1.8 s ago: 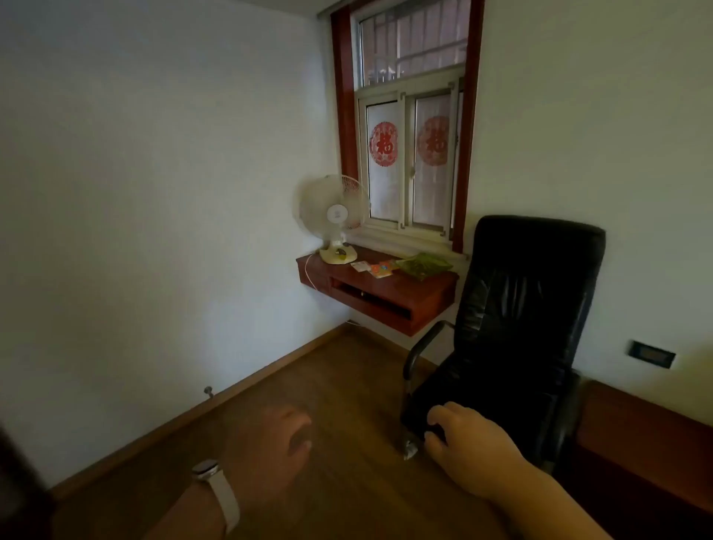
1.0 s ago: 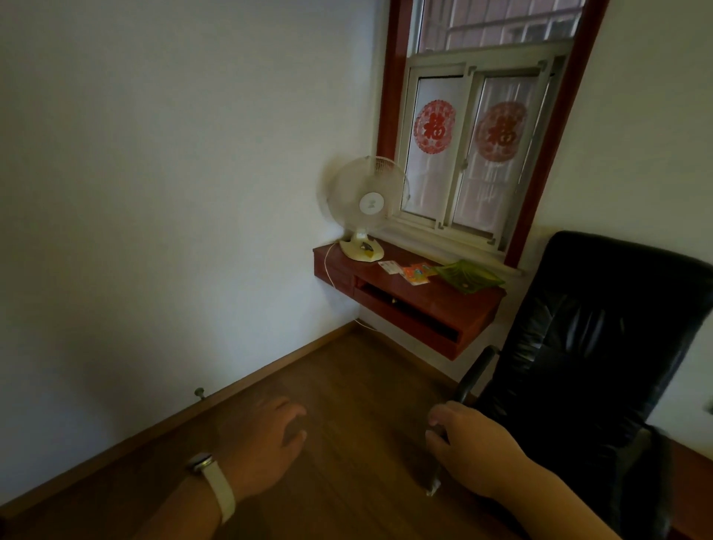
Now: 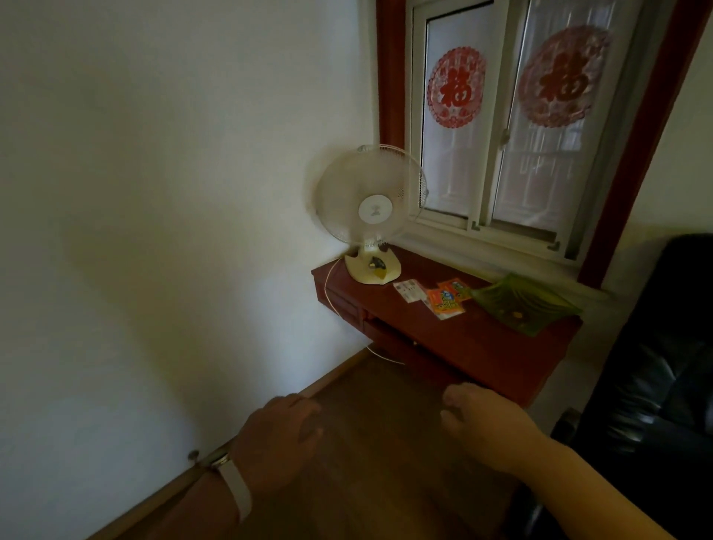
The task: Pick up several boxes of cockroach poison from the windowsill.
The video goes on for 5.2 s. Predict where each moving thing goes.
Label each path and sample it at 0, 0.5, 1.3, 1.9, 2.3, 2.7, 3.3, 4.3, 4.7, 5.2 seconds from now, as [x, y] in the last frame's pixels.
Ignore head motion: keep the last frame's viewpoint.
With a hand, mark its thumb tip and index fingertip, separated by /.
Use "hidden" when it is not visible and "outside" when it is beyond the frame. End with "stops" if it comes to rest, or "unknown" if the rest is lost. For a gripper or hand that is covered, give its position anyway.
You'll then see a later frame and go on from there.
orange cockroach poison packet: [441, 302] [441, 302] [441, 302] [441, 302] [441, 302] [440, 301] [437, 289] [421, 289] [421, 283] [416, 284]
white-backed cockroach poison packet: [448, 313] [448, 313] [448, 313] [448, 313] [448, 313] [448, 313] [448, 313] [448, 313] [442, 309] [444, 266]
left hand: [323, 422]/[322, 406] [344, 349]/[343, 348] [372, 274]/[376, 272] [408, 274]/[408, 275] [423, 280]/[423, 283] [425, 288]/[424, 286] [427, 284]/[427, 284] [418, 278]/[422, 279] [420, 276]/[425, 269] [413, 273]/[418, 273]
right hand: [438, 412]/[436, 407] [418, 347]/[421, 350] [409, 284]/[413, 286] [439, 280]/[442, 282] [437, 293]/[450, 285] [433, 297]/[457, 288] [441, 284]/[441, 279] [433, 301]/[457, 298] [434, 304]/[450, 308] [448, 265]/[447, 264]

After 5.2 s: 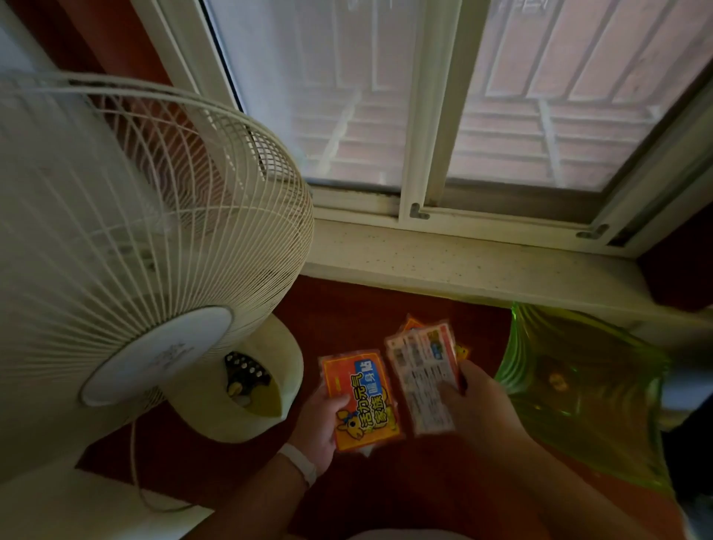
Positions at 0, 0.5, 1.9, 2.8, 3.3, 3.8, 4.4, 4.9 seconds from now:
white-backed cockroach poison packet: [427, 379] [363, 406] [355, 377] hidden hidden hidden hidden hidden
orange cockroach poison packet: [416, 325] [416, 325] [421, 382] [330, 416] [288, 419] [295, 424] [338, 414] hidden
white-backed cockroach poison packet: [337, 400] [337, 400] [337, 400] [337, 400] [337, 400] [358, 414] [398, 375] [394, 411]
left hand: [351, 398]/[356, 381] [364, 405]/[367, 388] [354, 379]/[355, 366] [320, 403]/[321, 392] [276, 409]/[276, 398] [284, 414]/[284, 403] [330, 402]/[331, 392] [388, 405]/[397, 391]
right hand: [441, 382]/[439, 380] [377, 399]/[380, 387] [422, 366]/[424, 357] [354, 392]/[360, 382] [338, 418]/[362, 368] [354, 406]/[359, 393] [400, 366]/[400, 361] [403, 397]/[400, 388]

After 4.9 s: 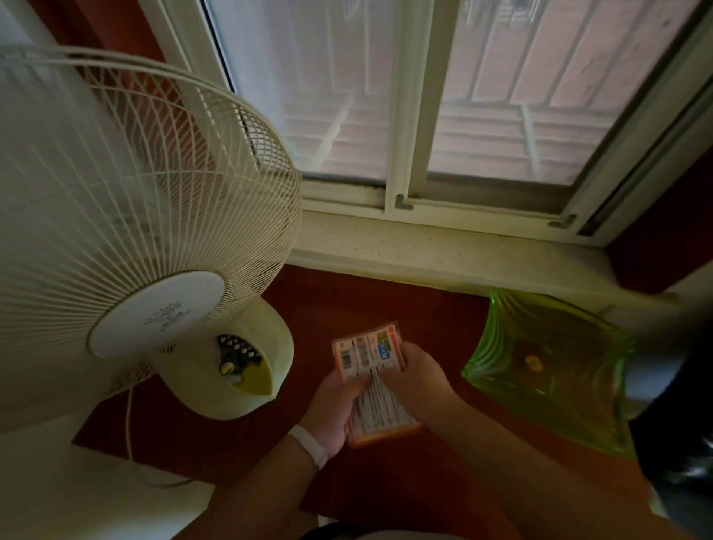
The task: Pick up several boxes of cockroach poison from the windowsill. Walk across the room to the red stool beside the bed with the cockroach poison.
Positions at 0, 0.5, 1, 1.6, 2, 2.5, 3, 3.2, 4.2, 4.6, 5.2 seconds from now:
white-backed cockroach poison packet: [377, 383] [421, 385] [441, 408] outside hidden hidden hidden hidden hidden hidden hidden
left hand: [371, 376]/[379, 364] [399, 375]/[405, 364] [433, 386]/[445, 374] outside outside unknown
right hand: [384, 367]/[380, 357] [435, 385]/[431, 355] [443, 423]/[447, 388] outside outside unknown

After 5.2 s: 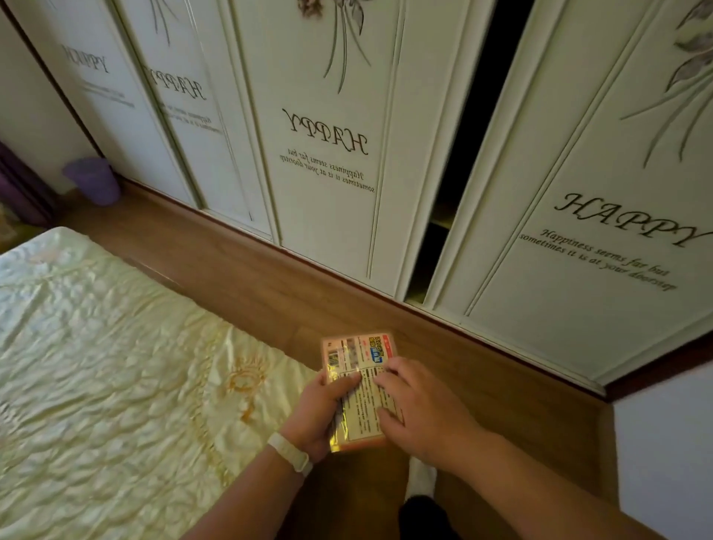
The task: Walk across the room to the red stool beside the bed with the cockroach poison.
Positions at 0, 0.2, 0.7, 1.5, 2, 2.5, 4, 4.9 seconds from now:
white-backed cockroach poison packet: [362, 391] [373, 341] [411, 240] [301, 169] [231, 161] [184, 122] [45, 83] outside
left hand: [359, 381]/[363, 370] [369, 334]/[371, 327] [407, 235]/[405, 237] [297, 168]/[298, 170] [227, 161]/[225, 167] [180, 118]/[179, 128] [43, 83]/[43, 88] outside
right hand: [373, 405]/[368, 368] [383, 349]/[378, 321] [426, 241]/[417, 226] [311, 165]/[303, 158] [241, 153]/[230, 148] [192, 117]/[180, 114] [51, 78]/[43, 77] outside

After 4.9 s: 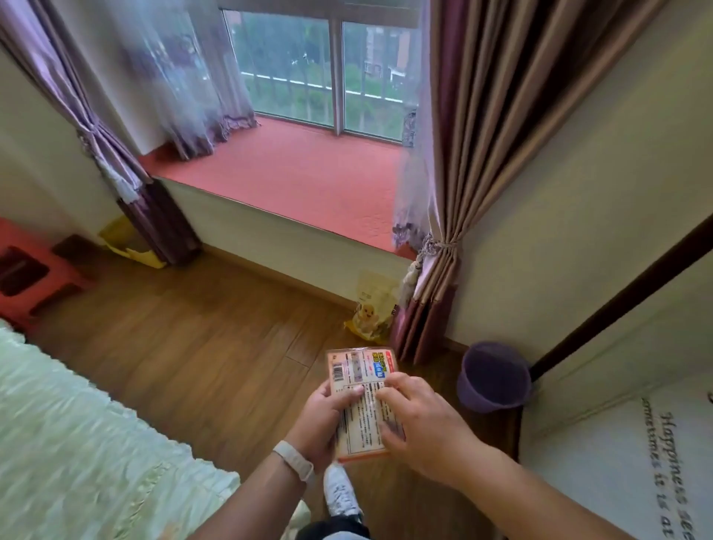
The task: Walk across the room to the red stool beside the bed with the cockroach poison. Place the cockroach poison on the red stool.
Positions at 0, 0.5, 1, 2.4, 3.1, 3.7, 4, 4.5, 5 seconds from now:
white-backed cockroach poison packet: [364, 402] [291, 270] [232, 210] [5, 187] outside outside outside outside outside
left hand: [364, 395]/[365, 382] [287, 264]/[290, 258] [226, 206]/[228, 207] outside/[1, 182] outside outside outside outside outside
right hand: [376, 421]/[372, 387] [300, 273]/[297, 259] [243, 204]/[234, 197] [9, 174]/outside outside outside outside outside outside

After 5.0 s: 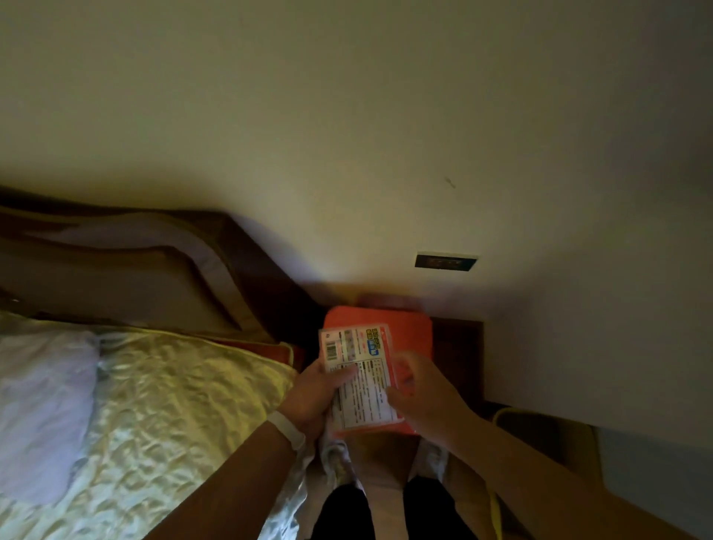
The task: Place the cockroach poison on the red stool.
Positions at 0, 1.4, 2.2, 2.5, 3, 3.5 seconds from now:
white-backed cockroach poison packet: [361, 376] [396, 345] stops
left hand: [355, 376]/[360, 363] [381, 341]/[385, 341] [386, 373]/[376, 340] [386, 373]/[376, 344] [390, 341]/[381, 303] [390, 335]/[388, 312]
right hand: [388, 388]/[386, 366] [410, 353]/[414, 341] [406, 376]/[412, 350] [407, 375]/[411, 350] [409, 336]/[418, 323] [403, 330]/[411, 318]

